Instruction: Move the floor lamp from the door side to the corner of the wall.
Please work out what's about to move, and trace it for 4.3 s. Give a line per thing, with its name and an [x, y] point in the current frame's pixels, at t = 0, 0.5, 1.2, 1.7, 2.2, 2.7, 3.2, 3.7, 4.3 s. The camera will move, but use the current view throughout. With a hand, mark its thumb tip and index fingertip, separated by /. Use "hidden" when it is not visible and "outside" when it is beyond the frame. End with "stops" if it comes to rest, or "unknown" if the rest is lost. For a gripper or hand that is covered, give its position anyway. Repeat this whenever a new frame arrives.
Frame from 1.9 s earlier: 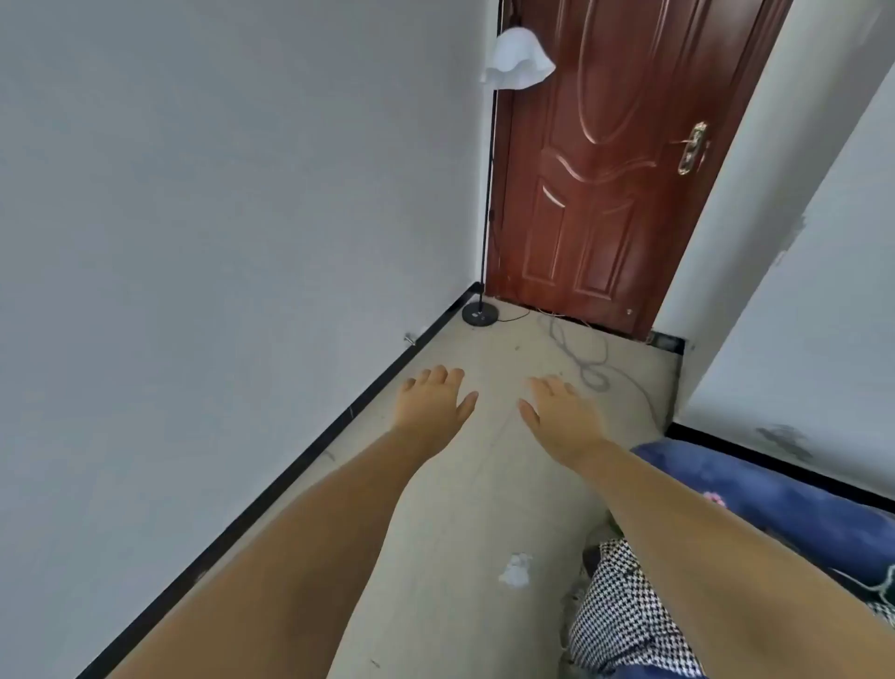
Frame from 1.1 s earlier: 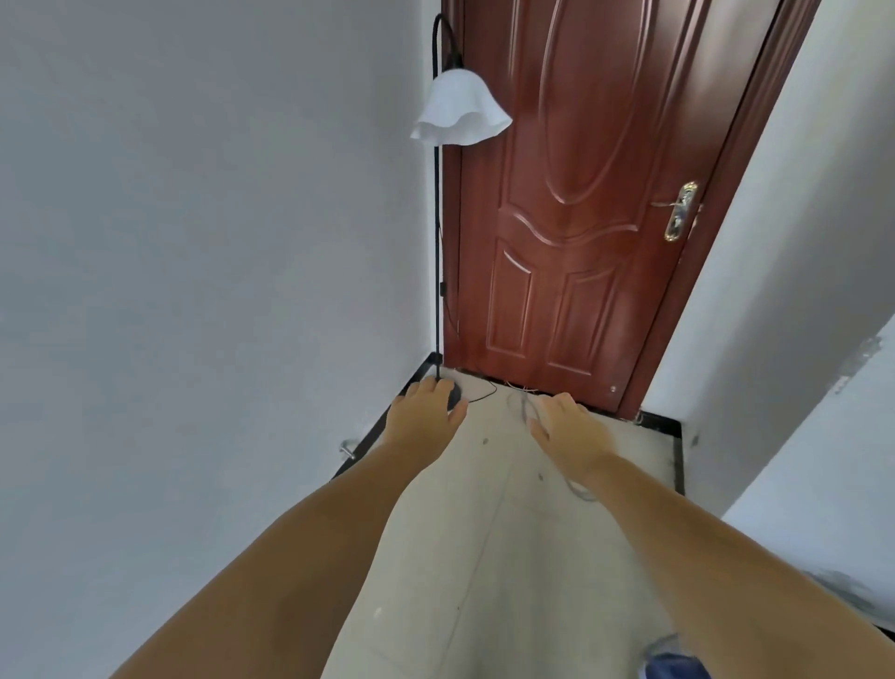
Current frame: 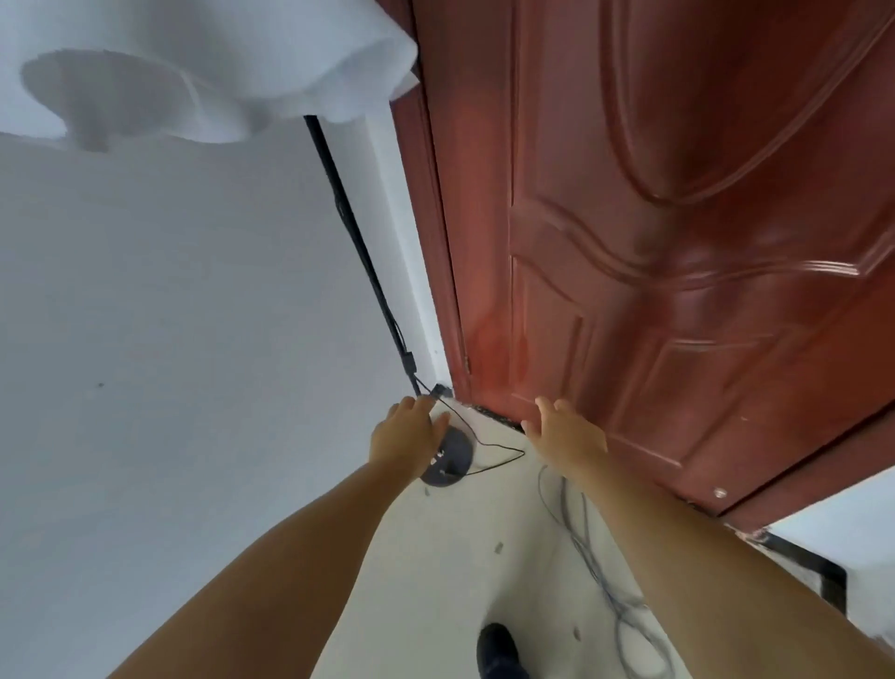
black floor lamp with white shade: [372, 277] [372, 277] [387, 327] [348, 318] [287, 336] [101, 461] hidden hidden hidden
black power cord with inline switch: [473, 434] [473, 434] [423, 383] [361, 370] [329, 431] [250, 568] outside outside hidden
left hand: [445, 411]/[432, 397] [417, 341]/[380, 345] [383, 323]/[392, 339] [360, 290]/[372, 314] [303, 302]/[309, 323] [134, 393]/[138, 439] unknown
right hand: [525, 419]/[537, 399] [488, 418]/[492, 408] [456, 407]/[457, 416] [399, 386]/[401, 390] [377, 398]/[382, 402] [335, 508]/[341, 491] outside outside unknown

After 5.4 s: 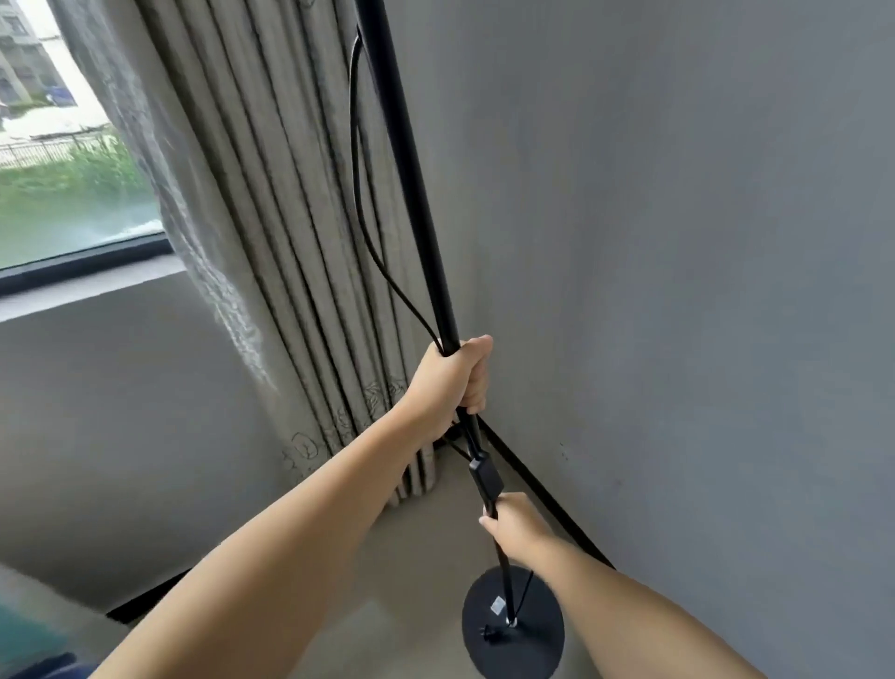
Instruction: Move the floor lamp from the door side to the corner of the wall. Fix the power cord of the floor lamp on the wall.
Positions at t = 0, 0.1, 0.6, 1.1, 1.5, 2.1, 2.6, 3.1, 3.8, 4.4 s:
black floor lamp with white shade: [452, 350] [450, 329] [460, 305] [462, 336] [461, 356] [461, 352] [471, 359] stops
black power cord with inline switch: [459, 449] [445, 400] [442, 317] [478, 346] [498, 368] [504, 365] [527, 408] [525, 407] [533, 386] [534, 386]
left hand: [490, 348]/[458, 368] [469, 307]/[440, 323] [465, 257]/[445, 262] [474, 287]/[457, 295] [484, 310]/[469, 322] [475, 335]/[478, 337] [507, 372]/[513, 378] [520, 391]/[524, 398] [529, 377]/[529, 387] [527, 377]/[526, 390]
right hand: [485, 520]/[494, 528] [465, 473]/[471, 478] [447, 376]/[454, 376] [458, 379]/[455, 374] [473, 397]/[468, 400] [505, 408]/[502, 413] [536, 462]/[534, 464] [535, 413]/[529, 416] [541, 390]/[539, 400] [541, 389]/[538, 399]

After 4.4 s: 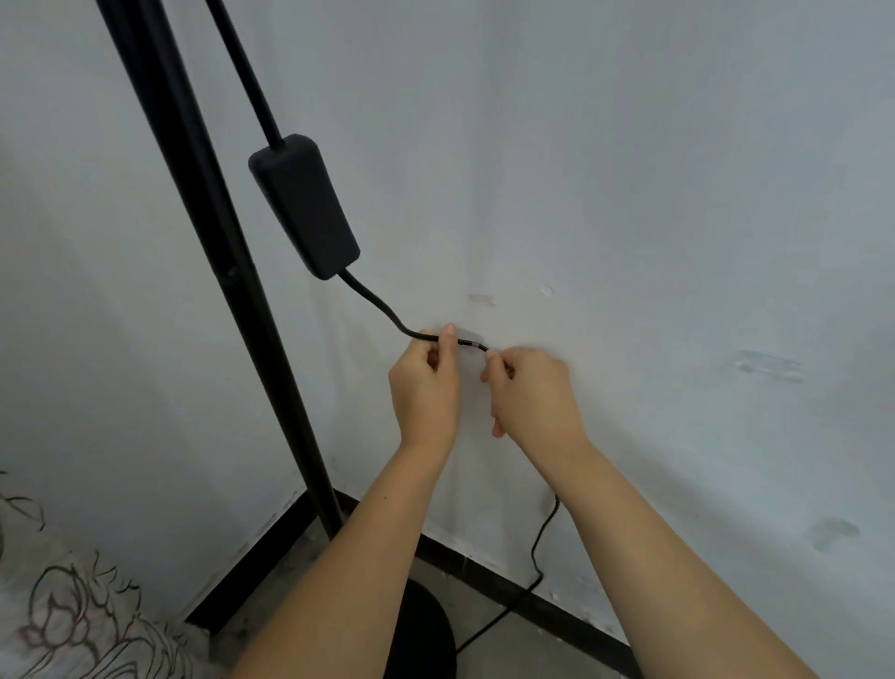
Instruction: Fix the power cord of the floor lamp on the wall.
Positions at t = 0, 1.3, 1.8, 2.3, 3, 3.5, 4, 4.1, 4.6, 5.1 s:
black power cord with inline switch: [473, 344] [644, 341] [670, 340] [684, 336] [680, 329] [696, 315] [727, 300] [734, 298] [742, 279] [731, 280]
left hand: [446, 323]/[457, 362] [455, 327]/[474, 340] [730, 422]/[745, 443] [833, 457]/[830, 487] [759, 483]/[764, 516] [534, 613]/[542, 637] [537, 557]/[531, 577] [541, 554]/[534, 574] [577, 589]/[576, 594] [575, 597]/[577, 614]
right hand: [496, 344]/[488, 382] [812, 370]/[795, 404] [802, 444]/[758, 469] [854, 569]/[835, 584] [770, 557]/[735, 565] [646, 570]/[627, 582] [583, 560]/[575, 577] [582, 561]/[575, 576] [615, 592]/[609, 606] [615, 592]/[607, 608]

